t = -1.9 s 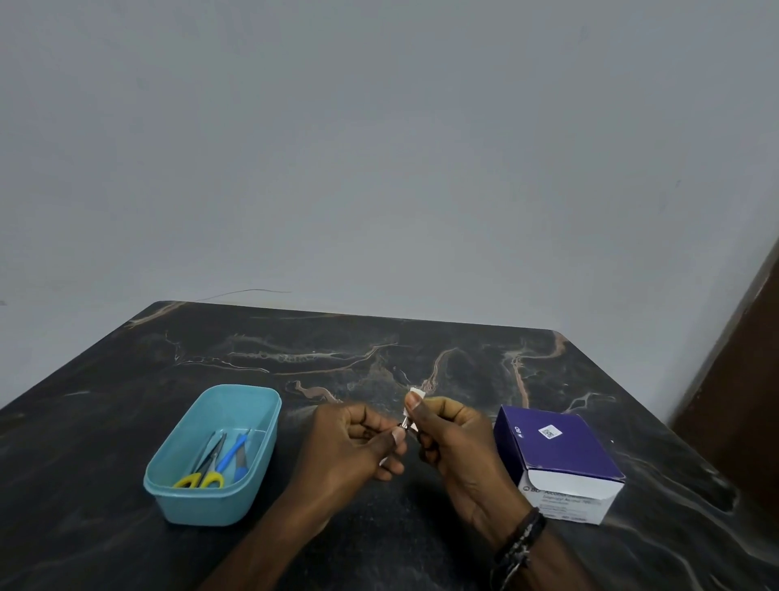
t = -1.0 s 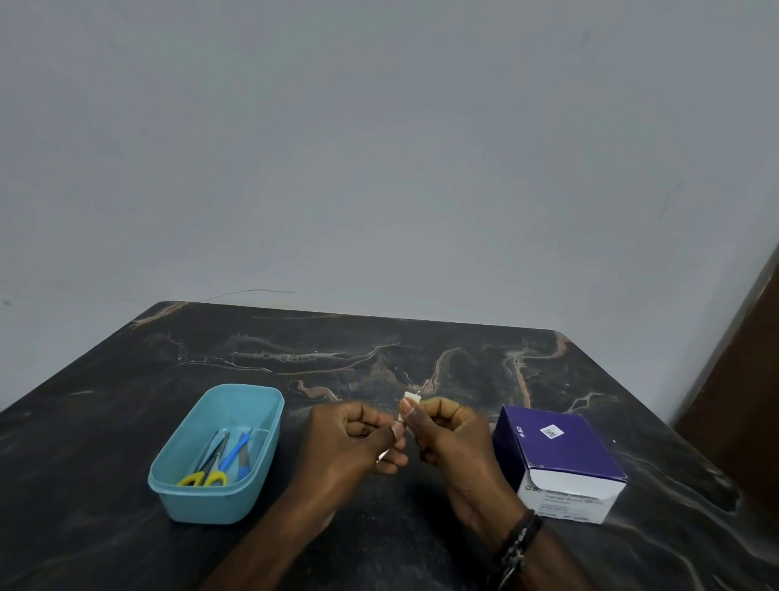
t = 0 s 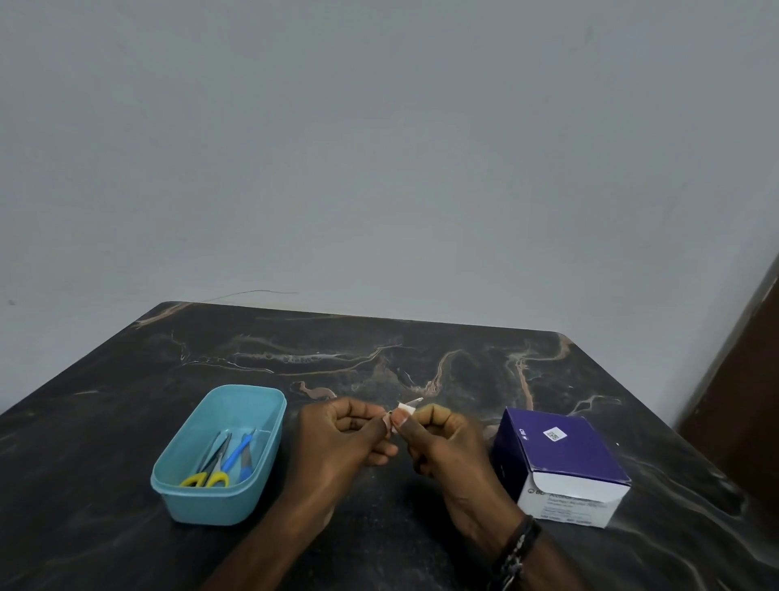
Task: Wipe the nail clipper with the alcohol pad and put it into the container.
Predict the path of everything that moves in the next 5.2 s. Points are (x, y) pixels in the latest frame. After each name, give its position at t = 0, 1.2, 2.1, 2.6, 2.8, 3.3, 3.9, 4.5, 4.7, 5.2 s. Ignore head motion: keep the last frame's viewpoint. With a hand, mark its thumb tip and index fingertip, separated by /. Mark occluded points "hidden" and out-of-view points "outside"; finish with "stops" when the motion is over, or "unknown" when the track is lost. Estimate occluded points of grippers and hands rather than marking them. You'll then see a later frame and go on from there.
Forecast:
silver nail clipper: (391, 422) (374, 383) (398, 424) (401, 426) (401, 412) (401, 415) (401, 415) (403, 427) stops
left hand: (393, 414)/(384, 414) (378, 389)/(384, 395) (405, 422)/(395, 411) (409, 434)/(396, 426) (401, 431)/(393, 432) (401, 435)/(394, 433) (402, 432)/(395, 434) (413, 444)/(396, 439) stops
right hand: (396, 410)/(396, 429) (396, 410)/(387, 426) (411, 401)/(391, 410) (405, 411)/(408, 396) (398, 419)/(409, 393) (398, 418)/(402, 399) (399, 419)/(403, 401) (403, 411)/(409, 398) (398, 418)/(402, 403) (398, 420)/(402, 404)

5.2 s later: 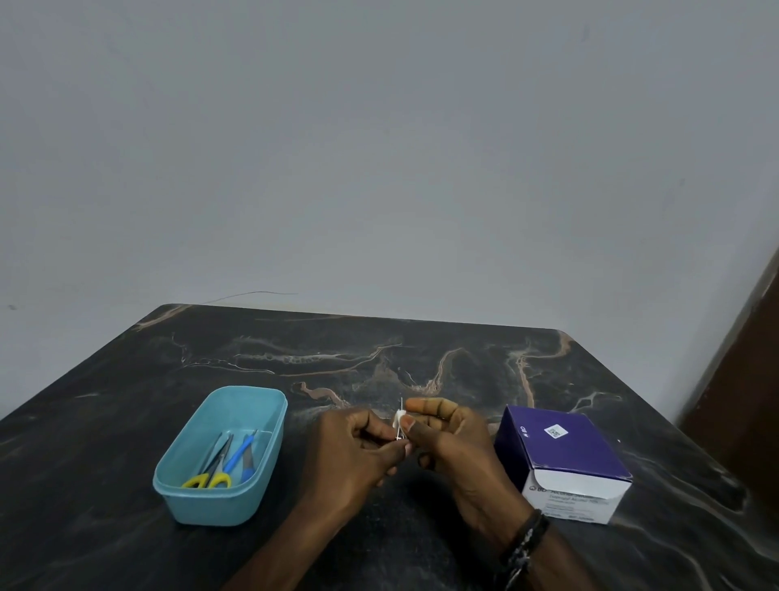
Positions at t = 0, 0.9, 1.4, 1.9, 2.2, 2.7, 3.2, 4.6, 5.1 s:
silver nail clipper: (400, 426) (413, 437) (408, 428) (407, 428) (402, 424) (408, 432) (404, 427) (381, 417) (370, 425)
white alcohol pad: (400, 418) (413, 412) (411, 409) (409, 408) (405, 410) (414, 409) (413, 408) (399, 423) (382, 445)
left hand: (409, 442)/(397, 443) (421, 456)/(409, 457) (410, 438)/(401, 434) (410, 437)/(403, 435) (408, 429)/(398, 427) (414, 438)/(405, 436) (403, 426)/(401, 419) (375, 410)/(374, 406) (363, 406)/(362, 400)
right hand: (399, 419)/(402, 403) (413, 410)/(416, 397) (407, 408)/(413, 397) (407, 408)/(410, 398) (403, 410)/(405, 399) (411, 407)/(414, 397) (409, 407)/(412, 395) (401, 421)/(403, 411) (380, 439)/(384, 432)

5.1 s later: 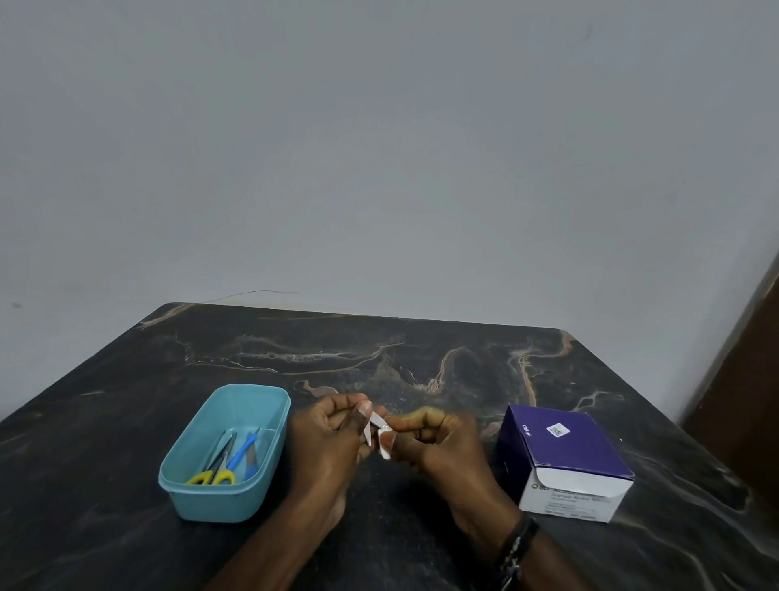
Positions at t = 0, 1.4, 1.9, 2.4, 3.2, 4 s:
silver nail clipper: (372, 423) (365, 414) (370, 407) (380, 412) (383, 417) (395, 423)
white alcohol pad: (385, 442) (389, 432) (394, 427) stops
left hand: (366, 405)/(365, 398) (356, 385)/(356, 382) (379, 405)/(372, 381) (391, 415)/(381, 394) (388, 421)/(385, 396) (406, 434)/(400, 402)
right hand: (383, 436)/(386, 430) (391, 422)/(391, 421) (400, 416)/(397, 413) (405, 411)/(402, 411) (408, 410)/(402, 407) (402, 416)/(412, 398)

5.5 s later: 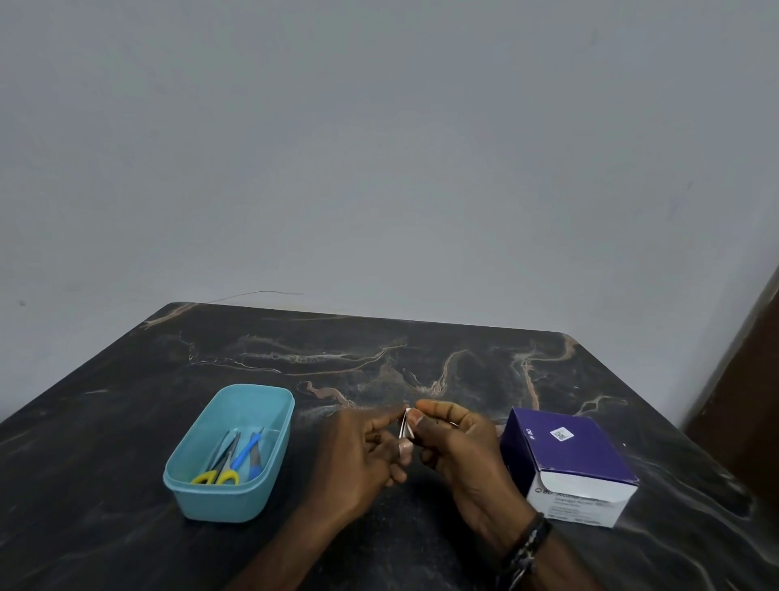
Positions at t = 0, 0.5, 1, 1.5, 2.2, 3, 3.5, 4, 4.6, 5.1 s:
silver nail clipper: (404, 425) (408, 427) (403, 419) (391, 416) (383, 406) (398, 410) (400, 414) (408, 434) (410, 438) (413, 445)
white alcohol pad: (410, 425) (419, 416) (414, 421) (401, 439) (407, 428) (400, 421) stops
left hand: (410, 436)/(428, 409) (402, 428)/(428, 413) (393, 422)/(414, 406) (391, 411)/(393, 381) (384, 408)/(383, 395) (403, 427)/(402, 405) (407, 430)/(406, 404) (412, 442)/(419, 407) (414, 448)/(419, 401) (415, 453)/(411, 390)
right hand: (408, 415)/(412, 405) (417, 410)/(423, 401) (412, 415)/(419, 403) (401, 427)/(401, 418) (410, 417)/(412, 405) (407, 421)/(409, 411) (406, 419)/(396, 427) (410, 415)/(402, 428) (409, 415)/(402, 432) (409, 416)/(403, 436)

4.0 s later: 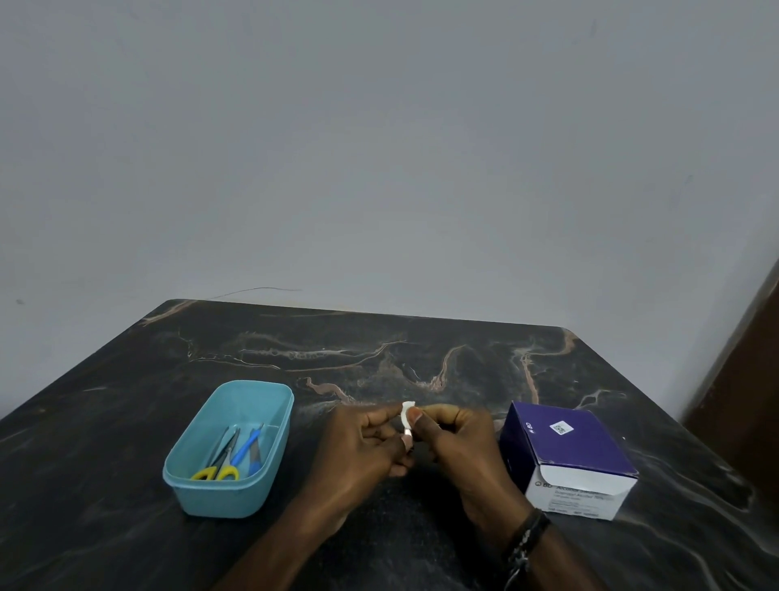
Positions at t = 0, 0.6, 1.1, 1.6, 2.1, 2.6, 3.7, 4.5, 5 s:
silver nail clipper: (408, 429) (410, 432) (413, 440) (410, 432) (404, 425) (397, 410) (406, 431) (412, 426) (419, 422)
white alcohol pad: (407, 413) (408, 415) (406, 415) (410, 408) (411, 406) (415, 405) (406, 413) (417, 401) (424, 397)
left hand: (412, 437)/(418, 401) (414, 443)/(418, 396) (415, 447)/(411, 384) (413, 435)/(415, 402) (409, 426)/(407, 423) (401, 412)/(401, 410) (410, 433)/(406, 409) (427, 461)/(414, 406) (439, 460)/(422, 394)
right hand: (410, 410)/(402, 423) (409, 409)/(402, 426) (409, 410)/(403, 430) (415, 406)/(407, 419) (416, 403)/(407, 420) (418, 402)/(408, 416) (405, 411)/(404, 423) (415, 403)/(406, 411) (423, 397)/(413, 410)

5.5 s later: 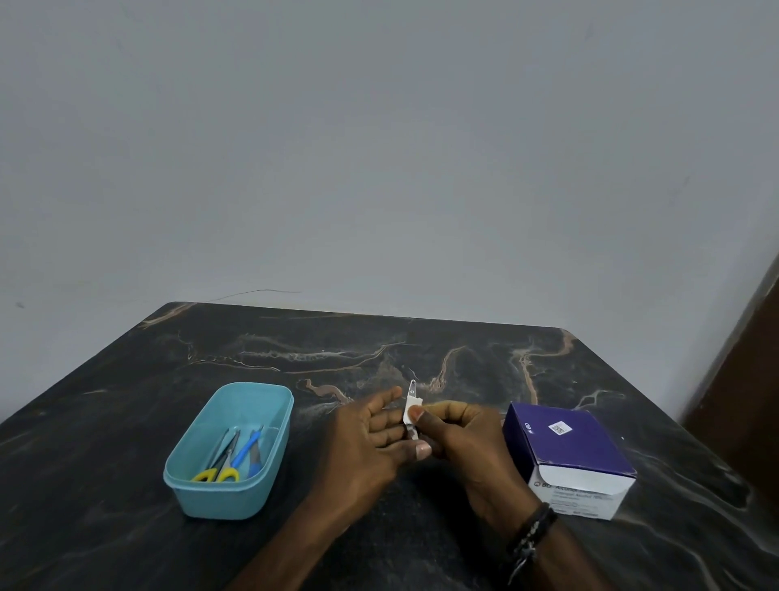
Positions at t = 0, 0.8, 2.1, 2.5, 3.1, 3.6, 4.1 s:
silver nail clipper: (411, 412) (426, 432) (402, 419) (397, 429) (393, 413) (397, 429) (395, 372)
white alcohol pad: (413, 408) (421, 400) (424, 393) (407, 402) (407, 403) (402, 410) (435, 385)
left hand: (425, 458)/(397, 386) (438, 455)/(430, 434) (402, 410)/(400, 404) (402, 425)/(408, 432) (396, 415)/(394, 416) (403, 424)/(406, 427) (393, 377)/(396, 381)
right hand: (411, 410)/(409, 419) (420, 399)/(415, 407) (425, 392)/(417, 392) (411, 401)/(405, 402) (411, 404)/(401, 406) (404, 411)/(396, 424) (436, 385)/(427, 387)

